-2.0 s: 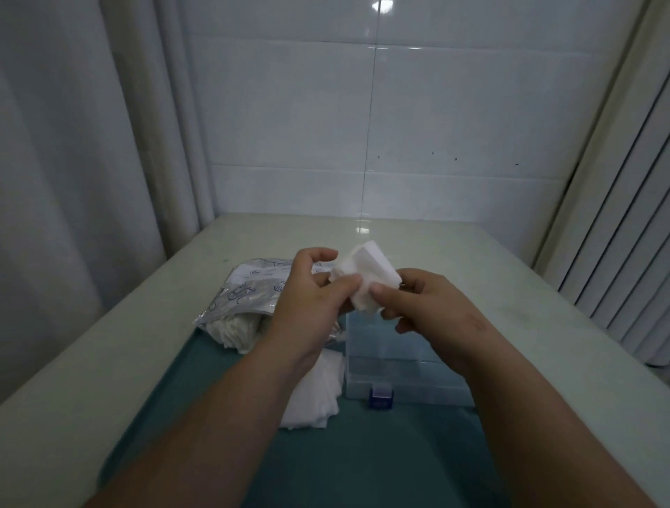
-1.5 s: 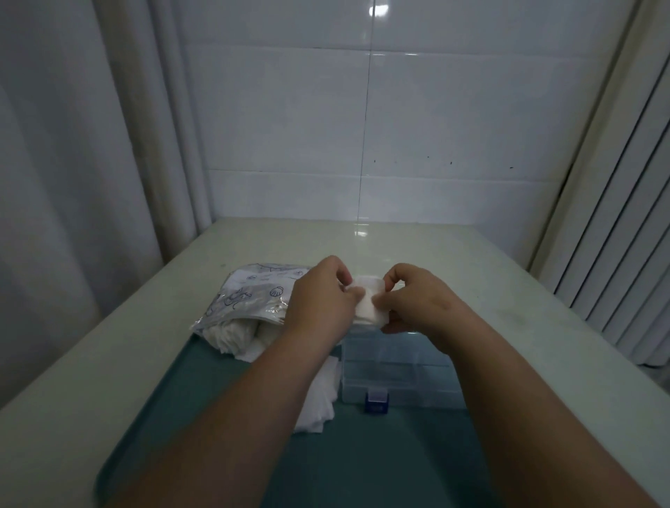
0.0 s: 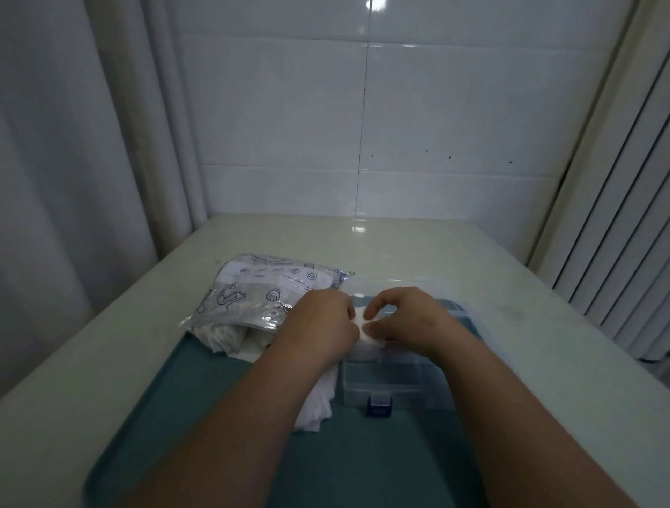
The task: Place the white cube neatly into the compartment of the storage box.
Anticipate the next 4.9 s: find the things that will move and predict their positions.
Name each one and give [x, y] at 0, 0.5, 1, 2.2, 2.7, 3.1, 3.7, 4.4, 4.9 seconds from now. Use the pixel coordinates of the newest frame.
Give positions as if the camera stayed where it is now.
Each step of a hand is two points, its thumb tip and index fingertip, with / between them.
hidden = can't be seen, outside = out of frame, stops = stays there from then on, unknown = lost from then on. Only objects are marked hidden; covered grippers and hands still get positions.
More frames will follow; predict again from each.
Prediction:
stack of white cotton pads: [363, 331] [367, 341] [368, 330] [339, 342] stops
stack of white cotton pads: [317, 398] [317, 398] [317, 398] [317, 398] [317, 398] [296, 394] [291, 397] [295, 398] [297, 397]
left hand: [353, 319]/[355, 305] [364, 314]/[355, 310] [356, 324]/[360, 311] [349, 293]/[353, 292] [323, 311]/[316, 310] [309, 392]/[285, 361] [305, 409]/[288, 373] [304, 410]/[313, 369] [301, 406]/[296, 385]
right hand: [362, 325]/[362, 315] [366, 325]/[359, 322] [371, 332]/[369, 317] [378, 309]/[374, 306] [356, 312]/[352, 313] [338, 329]/[326, 328] [314, 378]/[312, 350] [307, 415]/[317, 376] [311, 422]/[309, 373]

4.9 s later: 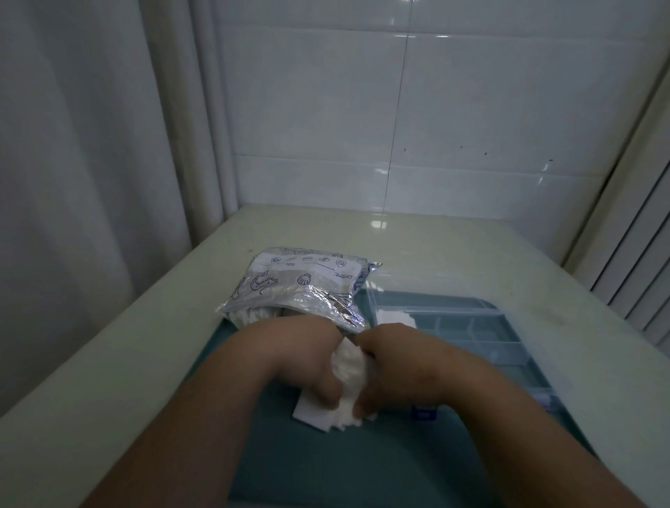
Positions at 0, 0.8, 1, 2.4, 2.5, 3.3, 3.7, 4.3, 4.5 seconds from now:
stack of white cotton pads: [343, 385] [356, 350] [364, 324] [379, 284] [380, 284] [377, 294] [380, 291] [384, 275] [385, 274]
left hand: [337, 395]/[331, 375] [348, 367]/[343, 349] [360, 337]/[358, 313] [365, 292]/[363, 282] [368, 292]/[364, 280] [375, 301]/[376, 258] [378, 303]/[359, 277] [347, 287]/[347, 260] [347, 288]/[351, 269]
right hand: [349, 411]/[345, 364] [374, 364]/[374, 328] [384, 342]/[384, 312] [401, 291]/[391, 276] [400, 294]/[387, 280] [375, 299]/[377, 288] [388, 294]/[386, 276] [401, 281]/[403, 260] [404, 276]/[408, 262]

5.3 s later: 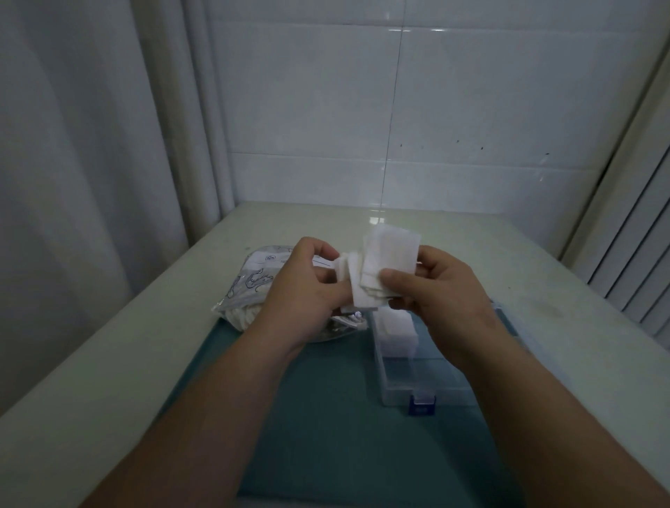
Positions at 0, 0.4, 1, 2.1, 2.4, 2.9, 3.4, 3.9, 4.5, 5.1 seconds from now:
stack of white cotton pads: [379, 266] [377, 270] [382, 271] [380, 270] [379, 271] [372, 278] [370, 277] [370, 284] [381, 296] [397, 315]
left hand: [362, 288]/[340, 259] [359, 286]/[343, 261] [352, 286]/[336, 263] [358, 274]/[341, 264] [353, 282]/[340, 261] [358, 290]/[347, 265] [358, 282]/[340, 260] [368, 275]/[353, 261] [370, 318]/[370, 266] [382, 361]/[387, 329]
right hand: [381, 269]/[387, 248] [390, 265]/[396, 254] [412, 262]/[400, 250] [403, 256]/[404, 253] [403, 260]/[399, 257] [378, 276]/[391, 268] [399, 257]/[398, 264] [375, 275]/[392, 276] [387, 305]/[388, 271] [403, 317]/[397, 305]

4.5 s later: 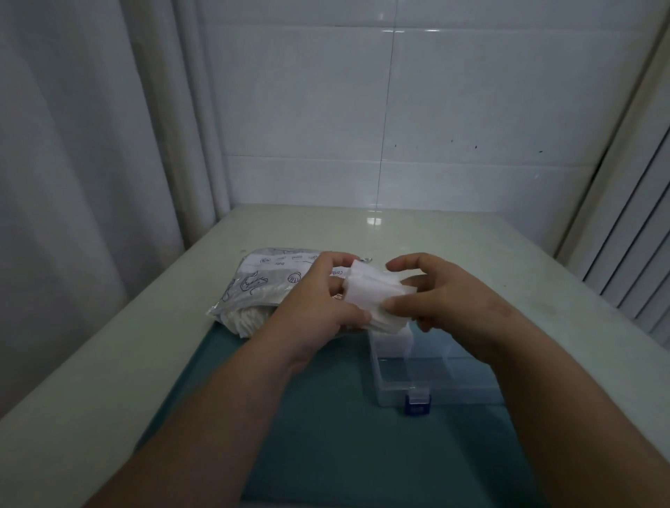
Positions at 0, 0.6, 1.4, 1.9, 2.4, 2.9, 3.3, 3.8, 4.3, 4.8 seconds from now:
stack of white cotton pads: [376, 296] [392, 315] [380, 322] [382, 321] [382, 329] [385, 317] [380, 317] [379, 322] [392, 275] [425, 295]
left hand: [365, 319]/[364, 267] [378, 362]/[383, 329] [366, 271]/[381, 286] [366, 287]/[366, 287] [353, 284]/[356, 279] [366, 279]/[364, 306] [356, 284]/[362, 294] [354, 269]/[367, 295] [385, 273]/[364, 251] [411, 281]/[409, 284]
right hand: [382, 305]/[382, 272] [398, 318]/[392, 305] [377, 328]/[375, 304] [371, 342]/[375, 297] [377, 345]/[379, 307] [375, 330]/[380, 308] [370, 332]/[376, 301] [380, 329]/[384, 306] [401, 273]/[410, 266] [427, 289]/[435, 281]

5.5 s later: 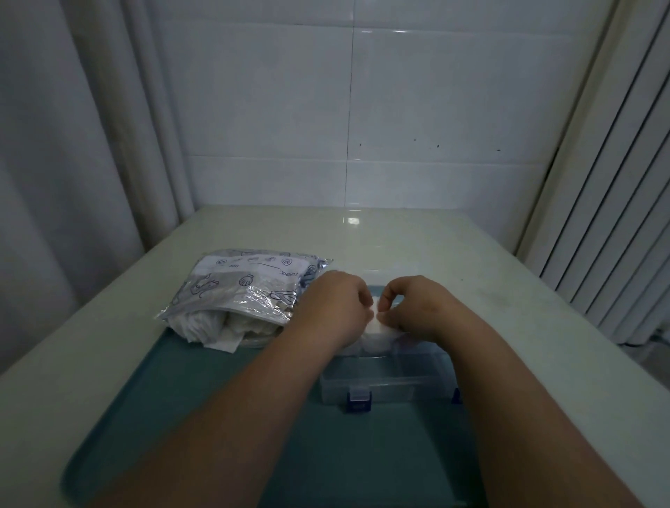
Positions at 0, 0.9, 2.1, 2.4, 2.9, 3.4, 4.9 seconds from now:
stack of white cotton pads: [379, 327] [371, 330] [368, 329] [368, 340] stops
left hand: [372, 306]/[371, 297] [373, 325]/[361, 305] [353, 294]/[357, 289] [296, 275]/[299, 279] [250, 312]/[195, 300] [213, 306]/[173, 299] [211, 307]/[180, 290]
right hand: [379, 316]/[378, 311] [377, 330]/[373, 315] [379, 323]/[375, 311] [355, 294]/[357, 290] [325, 303]/[306, 308] [293, 334]/[279, 320] [301, 340]/[278, 316]

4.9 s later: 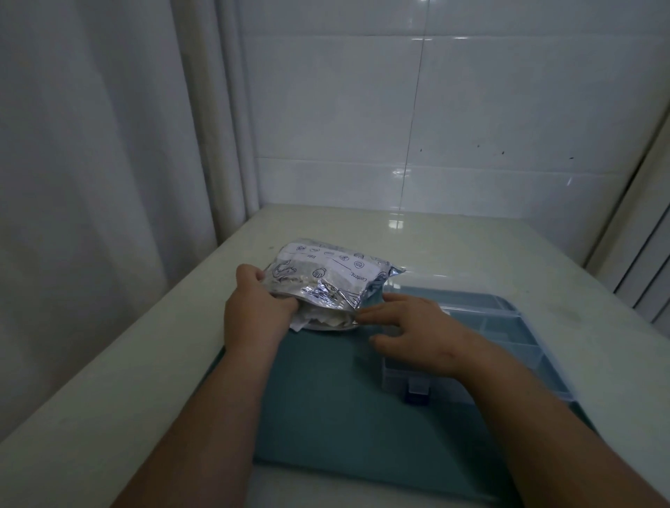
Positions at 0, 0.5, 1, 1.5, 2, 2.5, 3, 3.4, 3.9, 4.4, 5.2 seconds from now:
stack of white cotton pads: hidden hidden [291, 296] [321, 293] [391, 297] [397, 321] [397, 322] [401, 319] [421, 288] [478, 286] [479, 320]
left hand: [287, 295]/[262, 277] [301, 295]/[273, 278] [288, 284]/[264, 269] [309, 290]/[304, 251] [379, 296]/[390, 258] [378, 280]/[385, 274] [369, 279]/[378, 269] [384, 262]/[387, 275] [407, 286]/[396, 252] [459, 287]/[454, 273] [459, 308]/[471, 303]
right hand: [370, 332]/[347, 309] [368, 335]/[347, 311] [370, 326]/[351, 296] [376, 327]/[360, 319] [400, 290]/[398, 283] [387, 331]/[394, 303] [389, 332]/[395, 294] [396, 312]/[410, 293] [428, 281]/[442, 278] [483, 280]/[487, 278] [480, 311]/[482, 311]

